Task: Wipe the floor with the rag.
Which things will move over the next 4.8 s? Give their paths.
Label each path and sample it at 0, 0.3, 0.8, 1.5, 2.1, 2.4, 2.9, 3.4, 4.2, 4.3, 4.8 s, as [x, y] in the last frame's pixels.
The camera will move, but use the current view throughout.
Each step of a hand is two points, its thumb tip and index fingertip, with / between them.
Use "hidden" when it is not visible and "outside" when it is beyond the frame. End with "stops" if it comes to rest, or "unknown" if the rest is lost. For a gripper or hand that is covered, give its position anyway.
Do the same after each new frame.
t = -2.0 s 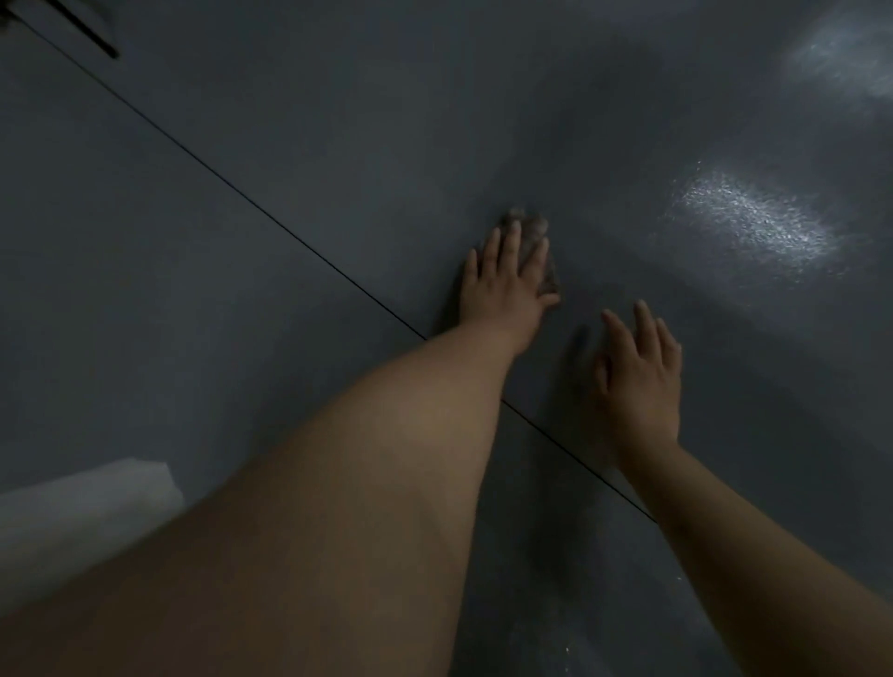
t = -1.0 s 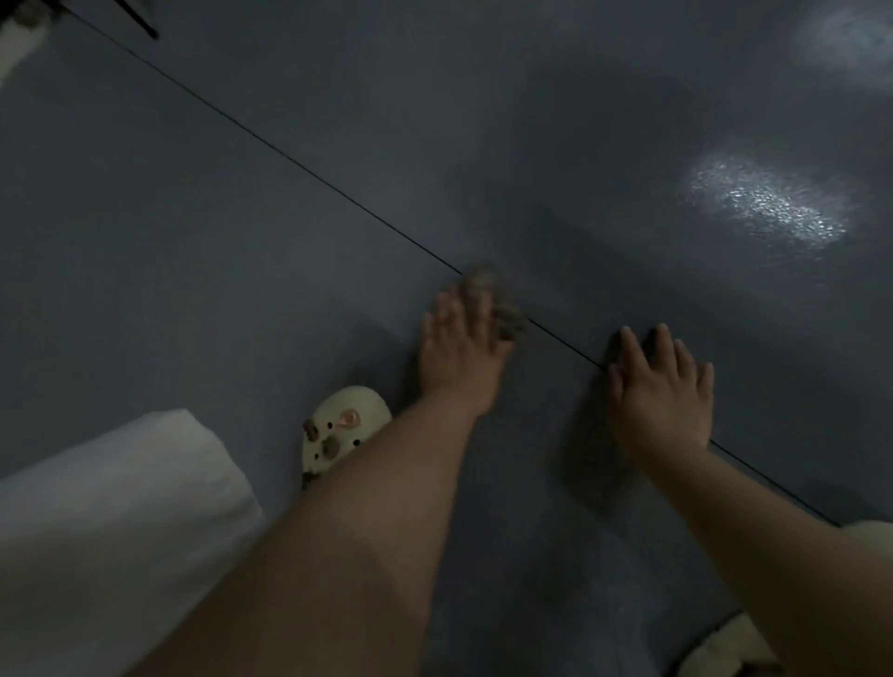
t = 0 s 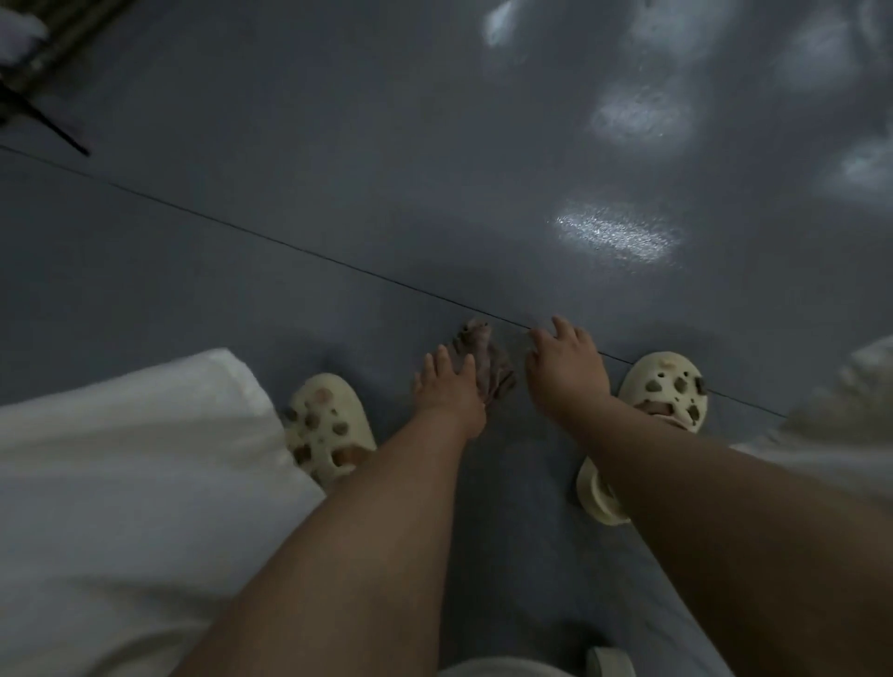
small brown rag: [481, 363] [473, 365] [465, 363] [588, 348] [480, 306] [617, 343] [555, 379] [757, 427] [789, 452] [769, 438] outside
left hand: [476, 395]/[463, 344] [466, 398]/[452, 347] [468, 402]/[440, 360] [493, 422]/[456, 350] [491, 423]/[456, 354] [492, 425]/[457, 352] [490, 426]/[455, 353] [512, 422]/[507, 353] [714, 488]/[720, 404] [724, 494]/[728, 408] [801, 547]/[847, 483]
right hand: [531, 351]/[535, 332] [518, 368]/[524, 346] [478, 380]/[472, 335] [556, 356]/[563, 326] [453, 325]/[448, 293] [590, 351]/[596, 324] [528, 392]/[524, 359] [716, 432]/[746, 398] [739, 444]/[764, 409] [729, 449]/[740, 404] [822, 534]/[878, 508]

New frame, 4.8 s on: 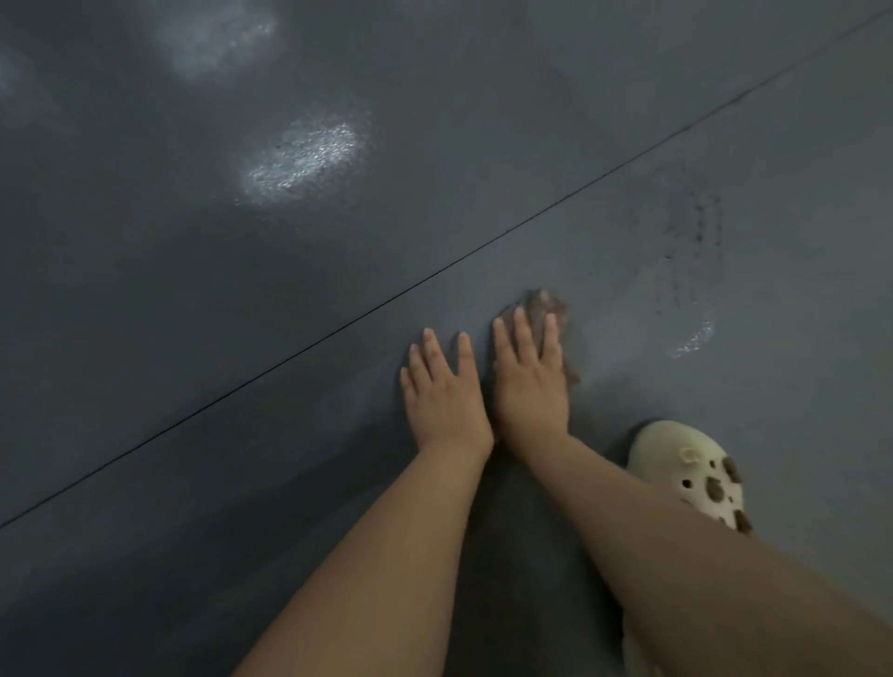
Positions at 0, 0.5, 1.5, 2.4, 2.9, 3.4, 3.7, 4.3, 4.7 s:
small brown rag: [541, 339] [590, 301] [671, 264] [692, 196] [593, 336] [625, 369] [463, 383] [336, 472] [456, 375]
left hand: [477, 414]/[456, 323] [513, 366]/[499, 277] [541, 373]/[524, 279] [539, 374]/[523, 277] [500, 382]/[494, 285] [473, 476]/[436, 363] [439, 511]/[380, 401] [358, 580]/[268, 489] [362, 580]/[274, 487]
right hand: [491, 371]/[500, 311] [544, 318]/[555, 273] [628, 265]/[645, 228] [654, 206]/[661, 175] [542, 344]/[570, 302] [572, 362]/[608, 331] [455, 427]/[425, 388] [342, 541]/[311, 497] [422, 404]/[418, 358]

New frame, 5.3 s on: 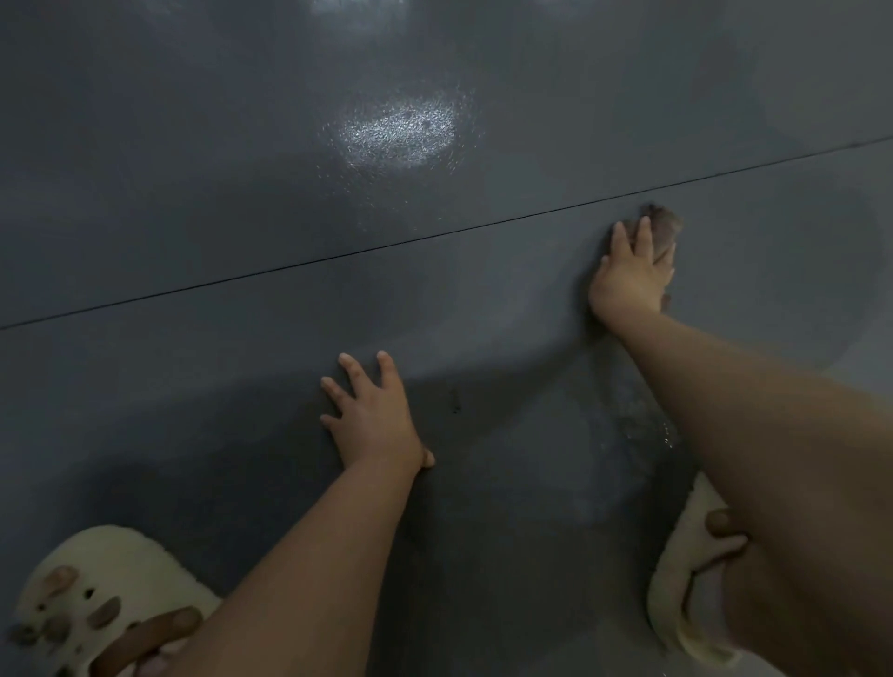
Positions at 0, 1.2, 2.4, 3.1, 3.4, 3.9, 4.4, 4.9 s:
small brown rag: [650, 248] [440, 507] [152, 504] outside [70, 497] [131, 583] [106, 403] [310, 416]
left hand: [431, 454]/[377, 344] [386, 520]/[358, 512] [209, 492]/[154, 447] [25, 482]/outside [102, 498]/[54, 452] [182, 551]/[139, 550] [143, 376]/[75, 368] [362, 436]/[335, 376]
right hand: [612, 254]/[626, 221] [430, 503]/[428, 462] [208, 501]/[215, 439] [208, 492]/[221, 437] [215, 494]/[220, 440] [290, 462]/[296, 412] [358, 416]/[357, 371] [384, 397]/[385, 355]

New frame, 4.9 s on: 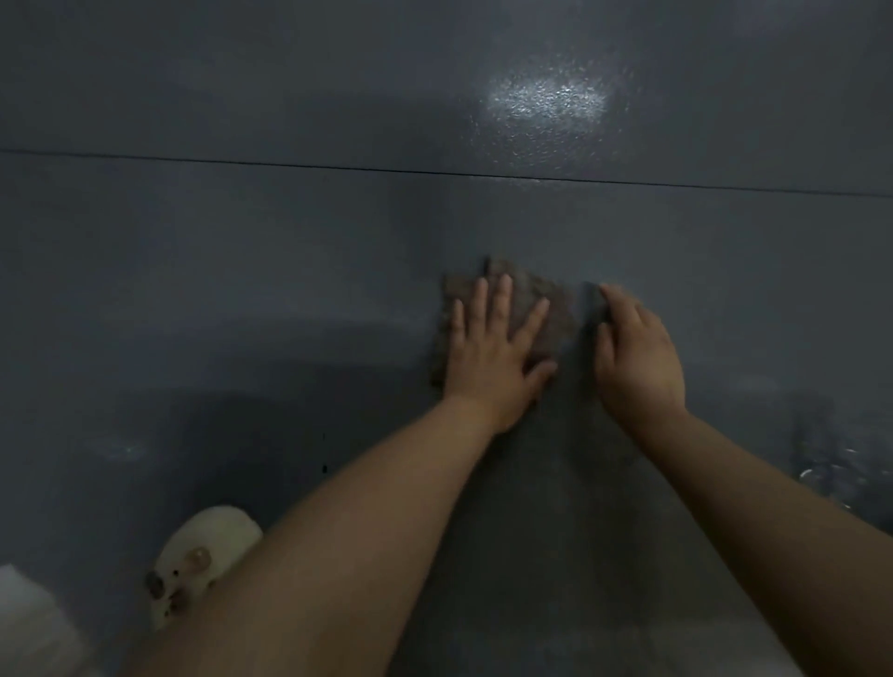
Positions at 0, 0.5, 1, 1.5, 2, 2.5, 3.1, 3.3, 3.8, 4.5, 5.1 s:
small brown rag: [505, 324] [531, 372] [668, 280] [584, 358] [697, 396] [772, 433] outside outside outside outside outside
left hand: [551, 359]/[540, 294] [432, 354]/[428, 306] [552, 436]/[502, 326] [544, 453]/[507, 332] [544, 457]/[510, 331] [539, 453]/[528, 330] [752, 567]/[773, 440] [753, 571]/[773, 444] stops
right hand: [603, 325]/[602, 288] [470, 403]/[501, 347] [616, 279]/[635, 234] [537, 386]/[533, 346] [630, 394]/[652, 354] [724, 436]/[727, 389] [860, 449]/[885, 403] [867, 480]/outside outside outside outside

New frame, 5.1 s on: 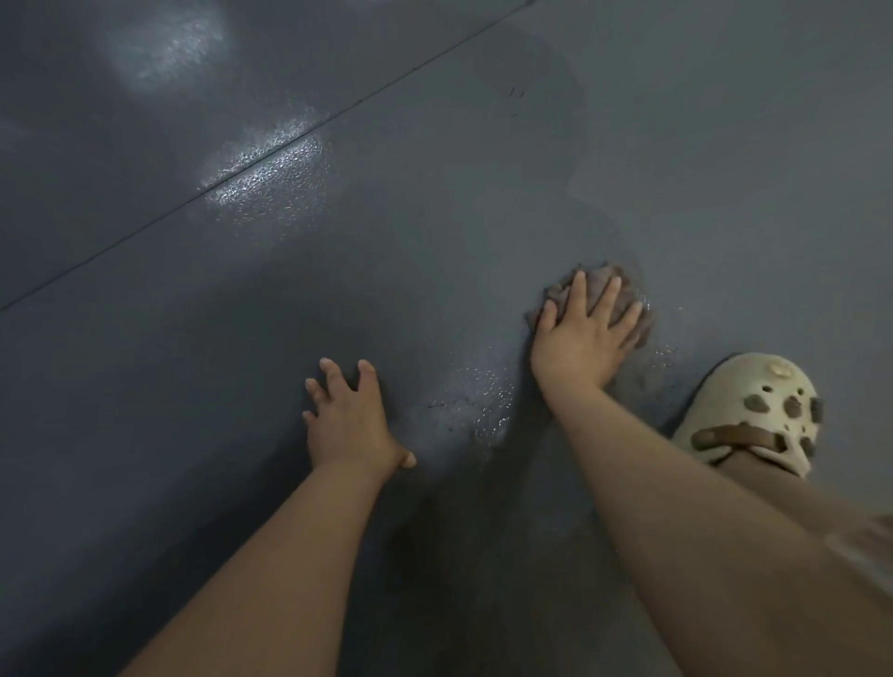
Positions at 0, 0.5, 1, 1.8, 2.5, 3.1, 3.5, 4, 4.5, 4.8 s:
small brown rag: [593, 311] [493, 351] [505, 390] [510, 501] [512, 445] [496, 395] [599, 356] [533, 290] [542, 215] [572, 214]
left hand: [415, 456]/[360, 354] [415, 455]/[360, 353] [412, 454]/[359, 353] [487, 594]/[411, 453] [493, 530]/[443, 417] [479, 497]/[421, 402] [491, 512]/[424, 403] stops
right hand: [551, 301]/[583, 271] [464, 372]/[462, 340] [458, 409]/[472, 377] [487, 527]/[494, 451] [511, 464]/[508, 415] [451, 418]/[440, 370] [568, 352]/[587, 319] [496, 293]/[498, 255] [510, 218]/[518, 183] [544, 212]/[556, 179]

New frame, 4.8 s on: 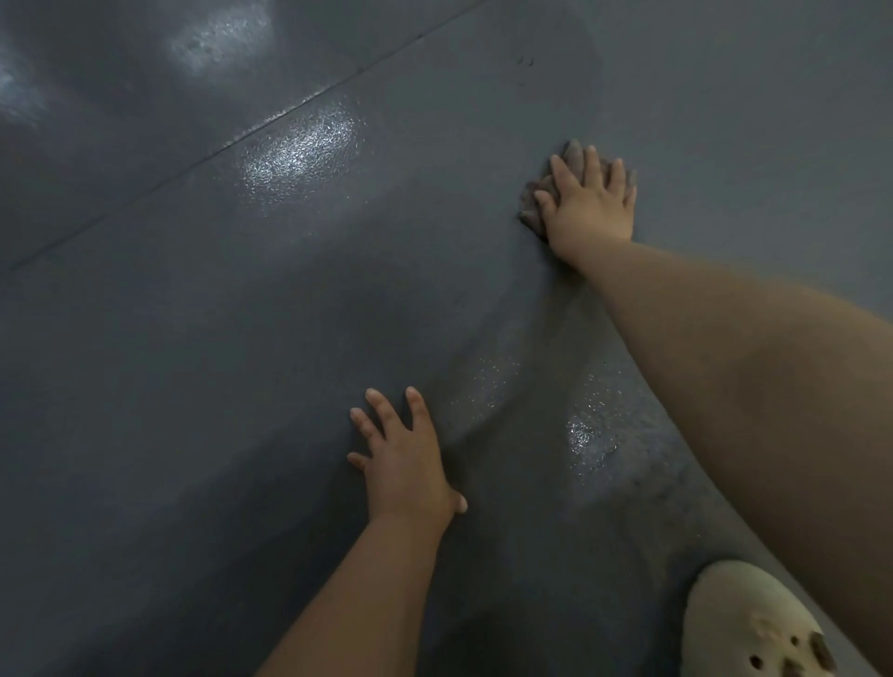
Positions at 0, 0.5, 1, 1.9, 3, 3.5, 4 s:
small brown rag: [575, 193] [700, 324] [571, 391] [743, 437] [493, 195] [689, 378] [471, 550]
left hand: [465, 498]/[403, 383] [468, 499]/[405, 381] [464, 497]/[407, 381] [465, 478]/[409, 373] [473, 411]/[470, 317] [443, 499]/[421, 404] [402, 630]/[352, 508]
right hand: [543, 190]/[560, 156] [665, 316]/[694, 287] [532, 410]/[537, 372] [702, 408]/[788, 408] [453, 213]/[454, 173] [644, 381]/[666, 349] [438, 599]/[435, 541]

